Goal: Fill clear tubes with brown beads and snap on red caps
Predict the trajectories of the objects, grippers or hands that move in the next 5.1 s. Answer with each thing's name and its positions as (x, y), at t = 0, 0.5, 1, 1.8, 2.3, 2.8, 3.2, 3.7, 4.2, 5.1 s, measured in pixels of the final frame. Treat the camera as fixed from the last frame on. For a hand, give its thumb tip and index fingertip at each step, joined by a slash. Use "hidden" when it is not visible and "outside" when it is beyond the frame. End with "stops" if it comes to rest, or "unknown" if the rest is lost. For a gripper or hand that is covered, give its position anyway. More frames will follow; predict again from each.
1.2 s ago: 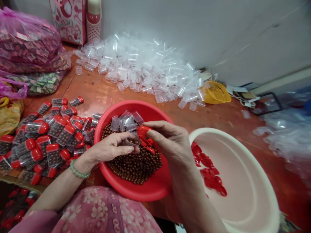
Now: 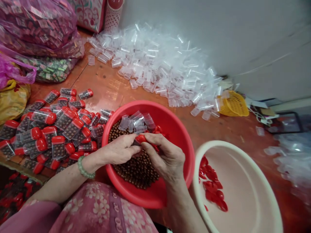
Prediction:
clear tube of brown beads: (137, 144) (135, 143) (131, 149) (77, 128) (54, 119) stops
red cap: (141, 138) (138, 136) (133, 140) (81, 119) (59, 111) stops
clear tube of brown beads: hidden hidden hidden (128, 122) (117, 130) (120, 134) (119, 146) (138, 147) (139, 150) (137, 141)
left hand: (143, 148)/(150, 146) (148, 148)/(150, 147) (136, 128)/(142, 143) (62, 115)/(66, 111) (115, 137)/(119, 130) (114, 138)/(123, 134) (112, 138)/(123, 132) (134, 155)/(142, 134) (141, 154)/(146, 151) (143, 146)/(144, 143)
right hand: (141, 147)/(143, 138) (130, 147)/(138, 130) (125, 149)/(132, 134) (129, 129)/(129, 124) (121, 135)/(115, 130) (126, 139)/(121, 139) (120, 155)/(113, 148) (138, 159)/(130, 143) (145, 157)/(141, 150) (163, 151)/(160, 154)

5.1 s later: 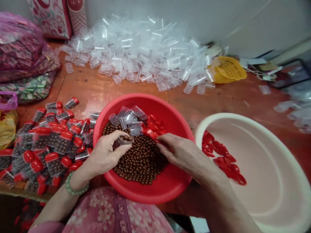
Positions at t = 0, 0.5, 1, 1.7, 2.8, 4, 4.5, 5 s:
clear tube of brown beads: (124, 141) (123, 142) (117, 142) (120, 147) (121, 147) (116, 148) (111, 153) (109, 156)
red cap: (152, 135) (133, 150) (130, 149) (123, 138) (127, 139) (124, 138) (122, 141) (117, 140)
left hand: (131, 146)/(133, 142) (132, 147)/(131, 142) (135, 150)/(130, 139) (136, 153)/(139, 148) (134, 150)/(141, 145) (134, 147)/(140, 143) (137, 156)/(141, 148) (126, 142)/(130, 137)
right hand: (157, 143)/(156, 147) (139, 146)/(139, 147) (135, 152)/(128, 145) (128, 140)/(119, 132) (134, 143)/(128, 133) (119, 153)/(120, 133) (117, 154)/(118, 134) (115, 154)/(114, 133)

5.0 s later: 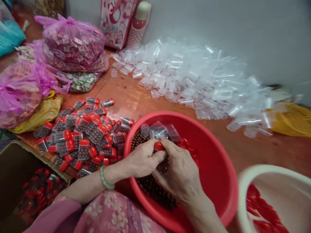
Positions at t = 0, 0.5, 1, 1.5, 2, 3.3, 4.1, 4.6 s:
clear tube of brown beads: (160, 157) (117, 138) (92, 127) stops
red cap: (159, 146) (99, 117) (96, 119) stops
clear tube of brown beads: hidden (168, 144) (153, 131) (151, 136) (148, 159) (160, 162) (169, 162) (168, 155)
left hand: (168, 152)/(171, 148) (102, 119)/(103, 112) (151, 141)/(154, 139) (150, 144)/(151, 145) (151, 145)/(151, 146) (161, 171)/(170, 145) (178, 170)/(182, 166) (177, 159)/(177, 158)
right hand: (149, 159)/(163, 138) (168, 140)/(165, 136) (153, 138)/(153, 135) (149, 141)/(150, 133) (147, 168)/(146, 159) (165, 170)/(156, 155) (170, 182)/(161, 169) (187, 158)/(187, 155)

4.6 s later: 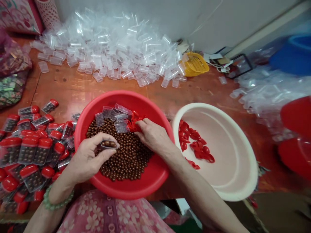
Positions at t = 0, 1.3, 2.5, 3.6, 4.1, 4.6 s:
clear tube of brown beads: (108, 146) (105, 142) (110, 147) (109, 149) (108, 150) (102, 151)
red cap: (136, 125) hidden (129, 133) (122, 140) (111, 140) (102, 143)
left hand: (115, 147)/(117, 144) (112, 145)/(115, 134) (122, 154)/(120, 144) (122, 157)/(121, 147) (122, 158)/(122, 151) (110, 159)/(115, 150)
right hand: (137, 131)/(137, 128) (117, 153)/(109, 143) (128, 136)/(131, 130) (121, 143)/(124, 140) (110, 142)/(112, 142) unknown

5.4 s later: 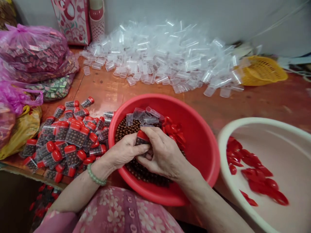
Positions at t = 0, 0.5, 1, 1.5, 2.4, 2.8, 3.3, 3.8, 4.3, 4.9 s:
clear tube of brown beads: (141, 143) (143, 144) (142, 145) (141, 144) (142, 154) (119, 134) (103, 120) (94, 113) stops
red cap: (143, 135) (147, 137) (145, 138) (144, 137) (146, 140) (125, 132) (110, 119) (101, 111) stops
clear tube of brown beads: hidden hidden hidden hidden hidden hidden hidden (148, 114) (136, 119) (139, 148)
left hand: (161, 150)/(152, 150) (158, 150)/(151, 150) (150, 151)/(158, 145) (157, 149)/(152, 149) unknown
right hand: (139, 150)/(138, 130) (149, 141)/(145, 133) (147, 142)/(143, 137) (135, 151)/(141, 129) (134, 157)/(137, 139) (132, 147)/(131, 129) (161, 132)/(156, 129) (147, 119)/(146, 116) (133, 125)/(133, 118) (145, 152)/(141, 154)

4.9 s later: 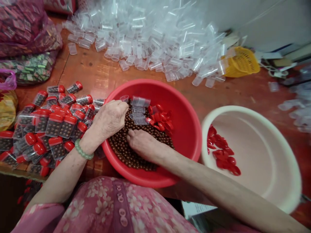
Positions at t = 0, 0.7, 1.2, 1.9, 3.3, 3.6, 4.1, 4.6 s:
clear tube of brown beads: (129, 137) (133, 133) (137, 132) (134, 125) (132, 122) stops
red cap: hidden hidden hidden (153, 109) (143, 111) (143, 110) (138, 115) (143, 115)
left hand: (123, 110)/(125, 113) (134, 140)/(142, 119) (147, 142)/(149, 134) (143, 133)/(144, 128) (140, 134)/(142, 123) (141, 135)/(145, 122) (146, 129)/(143, 124) (139, 127)/(143, 125)
right hand: (135, 141)/(131, 142) (136, 141)/(124, 129) (154, 131)/(144, 128) (153, 121)/(148, 120) (148, 112)/(142, 107) (147, 111)/(140, 107) (144, 116)/(136, 114) (149, 117)/(142, 115)

